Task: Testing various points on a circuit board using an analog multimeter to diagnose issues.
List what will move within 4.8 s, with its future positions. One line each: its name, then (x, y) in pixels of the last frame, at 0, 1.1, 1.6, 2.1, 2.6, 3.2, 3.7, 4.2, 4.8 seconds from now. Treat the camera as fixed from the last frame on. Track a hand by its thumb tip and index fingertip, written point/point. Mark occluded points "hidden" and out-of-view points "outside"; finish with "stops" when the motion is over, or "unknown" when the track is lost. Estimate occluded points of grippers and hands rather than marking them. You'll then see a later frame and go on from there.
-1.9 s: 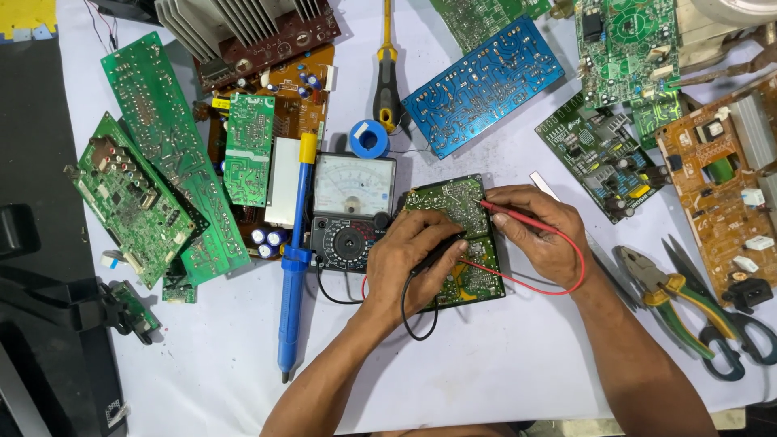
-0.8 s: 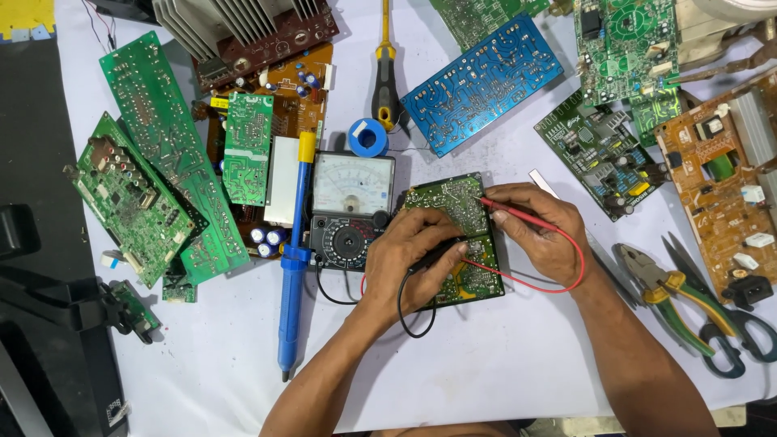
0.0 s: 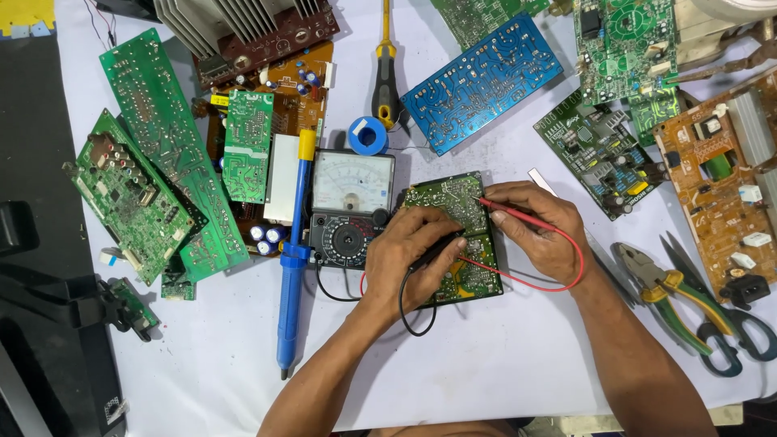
right hand: (494, 215)/(492, 199) (495, 213)/(490, 199) (498, 213)/(493, 199) (499, 212)/(494, 199) (496, 214)/(491, 200) (496, 215)/(491, 203) (492, 224)/(488, 211) stops

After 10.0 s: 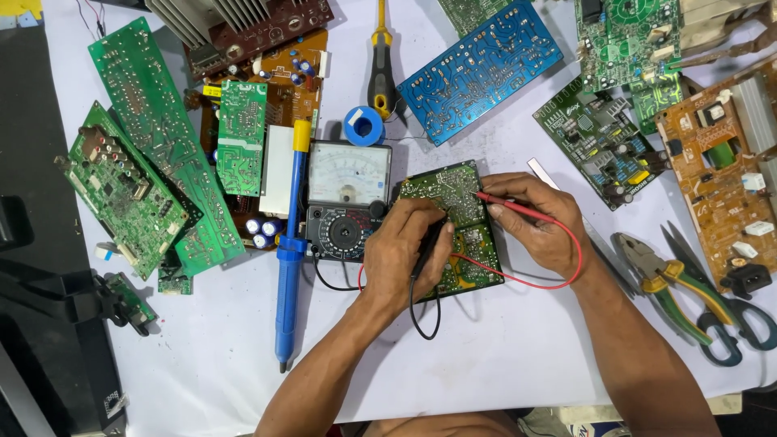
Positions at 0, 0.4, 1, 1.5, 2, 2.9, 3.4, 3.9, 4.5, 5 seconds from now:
red multimeter probe: (510, 205) (509, 204) (510, 203) (511, 206) (515, 208) (513, 205) (518, 204) (521, 202) (523, 208) (525, 208)
black multimeter probe: (427, 248) (427, 248) (435, 246) (436, 247) (435, 242) (441, 247) stops
left hand: (450, 223)/(445, 219) (452, 223)/(450, 218) (461, 224)/(461, 213) (463, 224)/(461, 214) (461, 225)/(455, 214) (469, 240)/(467, 230) stops

